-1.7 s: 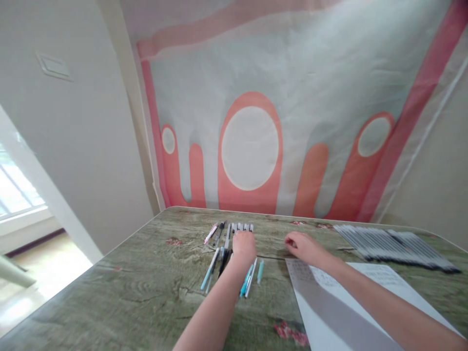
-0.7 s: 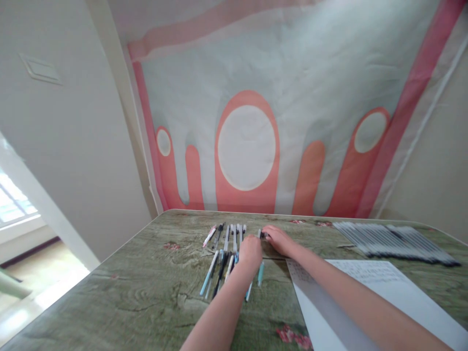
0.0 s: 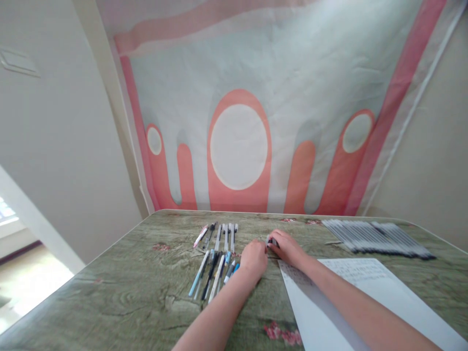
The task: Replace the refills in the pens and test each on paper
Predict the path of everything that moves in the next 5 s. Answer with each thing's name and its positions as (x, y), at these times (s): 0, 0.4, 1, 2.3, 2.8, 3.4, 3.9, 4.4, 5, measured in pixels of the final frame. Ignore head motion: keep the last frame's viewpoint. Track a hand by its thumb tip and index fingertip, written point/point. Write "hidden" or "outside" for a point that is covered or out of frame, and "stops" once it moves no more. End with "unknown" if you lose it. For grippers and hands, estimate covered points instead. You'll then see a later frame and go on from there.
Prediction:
translucent white pen barrel: (266, 245) (267, 245) (266, 247) (264, 225) (226, 230) (232, 229) (251, 234) stops
thin black ink refill: hidden hidden hidden (273, 221) (263, 236) (261, 235) hidden hidden hidden
left hand: (264, 253)/(266, 253) (263, 255)/(262, 245) (260, 255)/(259, 250) (266, 236)/(265, 236) (235, 227)/(235, 229) (240, 227)/(240, 229) (260, 232)/(259, 235) (253, 230)/(255, 232) (255, 231)/(256, 233)
right hand: (270, 244)/(270, 243) (274, 243)/(274, 246) (273, 243)/(273, 246) (271, 232)/(268, 235) (269, 239)/(265, 242) (269, 238)/(267, 241) (275, 231)/(269, 227) (276, 239)/(275, 240) (273, 240)/(273, 241)

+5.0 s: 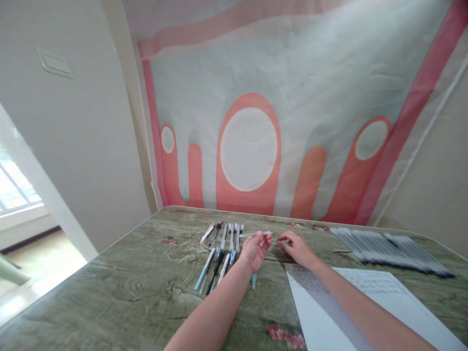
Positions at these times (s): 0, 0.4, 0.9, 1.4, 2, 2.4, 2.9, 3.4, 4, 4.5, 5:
left hand: (262, 232)/(262, 234) (262, 233)/(261, 234) (265, 234)/(263, 234) (266, 234)/(263, 233) (267, 233)/(264, 233) stops
right hand: (279, 242)/(278, 243) (279, 234)/(277, 233) (278, 236)/(276, 234) (279, 237)/(276, 234) (279, 236)/(276, 239) (280, 234)/(277, 238) (280, 234)/(279, 239) (280, 234)/(279, 239) (281, 233)/(281, 245) stops

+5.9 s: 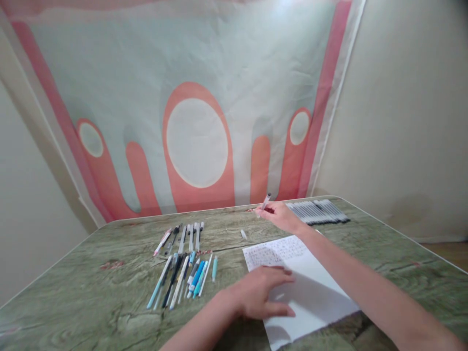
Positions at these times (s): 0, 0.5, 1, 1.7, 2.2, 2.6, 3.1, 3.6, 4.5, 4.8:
translucent white pen barrel: (264, 205) (329, 241) stops
small black pen end plug: (269, 194) (347, 234) (343, 234) (342, 234) (342, 234) (342, 234) (342, 234) (342, 234) (341, 234) (345, 233)
left hand: (296, 320)/(298, 283) (295, 332)/(297, 285) unknown
right hand: (260, 212)/(257, 214) (312, 241)/(314, 247) (312, 242)/(317, 248) stops

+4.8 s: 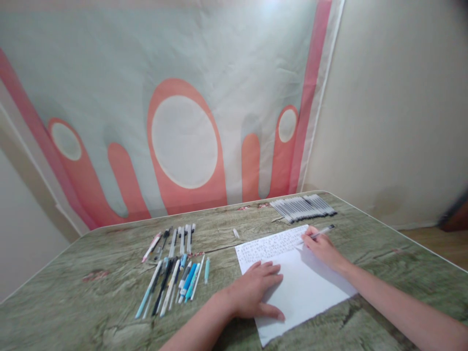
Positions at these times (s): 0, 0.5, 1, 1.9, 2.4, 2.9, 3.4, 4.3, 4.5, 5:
translucent white pen barrel: (317, 234) (309, 236) (249, 224) (249, 230) (243, 243) (243, 246) (243, 246) (244, 247) (244, 247) (244, 234)
small black pen end plug: (332, 226) (327, 234) (262, 223) (261, 239) (258, 255) (258, 258) (258, 258) (258, 260) (258, 260) (249, 249)
left hand: (286, 326)/(288, 278) (269, 289)/(270, 265) (212, 231)/(214, 232) (226, 223)/(228, 229) (225, 230)/(229, 234) (225, 231)/(229, 235) (226, 230)/(229, 235) (227, 231)/(230, 235) (227, 231)/(231, 236) (228, 233)/(225, 230)
right hand: (304, 236)/(308, 242) (294, 237)/(293, 239) (242, 220)/(241, 223) (243, 228)/(241, 225) (237, 242)/(232, 237) (237, 245)/(232, 241) (237, 245)/(232, 242) (237, 245)/(231, 242) (237, 246)/(231, 242) (240, 237)/(233, 231)

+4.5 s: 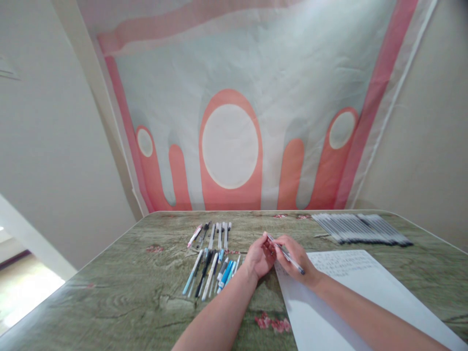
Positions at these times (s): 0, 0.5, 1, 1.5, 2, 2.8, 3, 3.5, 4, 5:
translucent white pen barrel: (286, 253) (285, 240) (278, 246) (280, 247) (285, 252) (284, 249) (286, 250) (277, 244) (275, 242) (270, 239)
small black pen end plug: (303, 272) (290, 258) (285, 262) (291, 267) (304, 267) (298, 264) (301, 265) (294, 256) hidden hidden
translucent pen cap: hidden (272, 241) (269, 239) (266, 238) (263, 236) (268, 234) (269, 232) (260, 229) (262, 228) (254, 229)
left hand: (266, 233)/(270, 239) (266, 236)/(263, 232) (261, 236)/(258, 234) (269, 236)/(268, 234) (262, 233)/(261, 233) (269, 234)/(267, 231) (273, 237)/(268, 229) (267, 233)/(259, 226) (269, 234)/(262, 224) (262, 231)/(254, 225)
right hand: (278, 250)/(272, 245) (280, 242)/(273, 235) (276, 250)/(267, 242) (275, 248)/(265, 239) (280, 250)/(272, 245) (278, 247)/(275, 244) (278, 247)/(275, 244) (282, 249)/(275, 245) (285, 248)/(276, 247) (278, 242)/(269, 242)

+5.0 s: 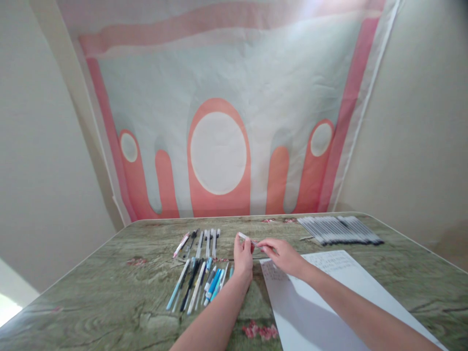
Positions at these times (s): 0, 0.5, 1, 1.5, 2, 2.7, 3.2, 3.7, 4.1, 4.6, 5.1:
translucent white pen barrel: (257, 245) (294, 225) (305, 229) stops
translucent pen cap: (243, 236) (282, 219) (297, 221) stops
second translucent white pen barrel: (214, 243) (214, 243) (214, 243) (214, 243) (212, 238) (220, 237) (229, 237) (227, 236) (224, 237) (226, 241) hidden
left hand: (250, 237)/(243, 232) (255, 238)/(247, 233) (259, 242)/(251, 235) (256, 243)/(255, 236) (221, 247)/(224, 248) (220, 248)/(224, 247) (229, 252)/(233, 249) (229, 251)/(233, 249) (228, 246)/(230, 244) (229, 247)/(226, 242) unknown
right hand: (266, 248)/(257, 248) (298, 232)/(297, 232) (316, 233)/(312, 234) (308, 232)/(312, 231) (297, 231)/(298, 232) (294, 234)/(296, 236) (291, 237)/(293, 239) (252, 241)/(248, 235) (234, 237)/(229, 234) (255, 247)/(251, 246) (254, 247)/(253, 244)

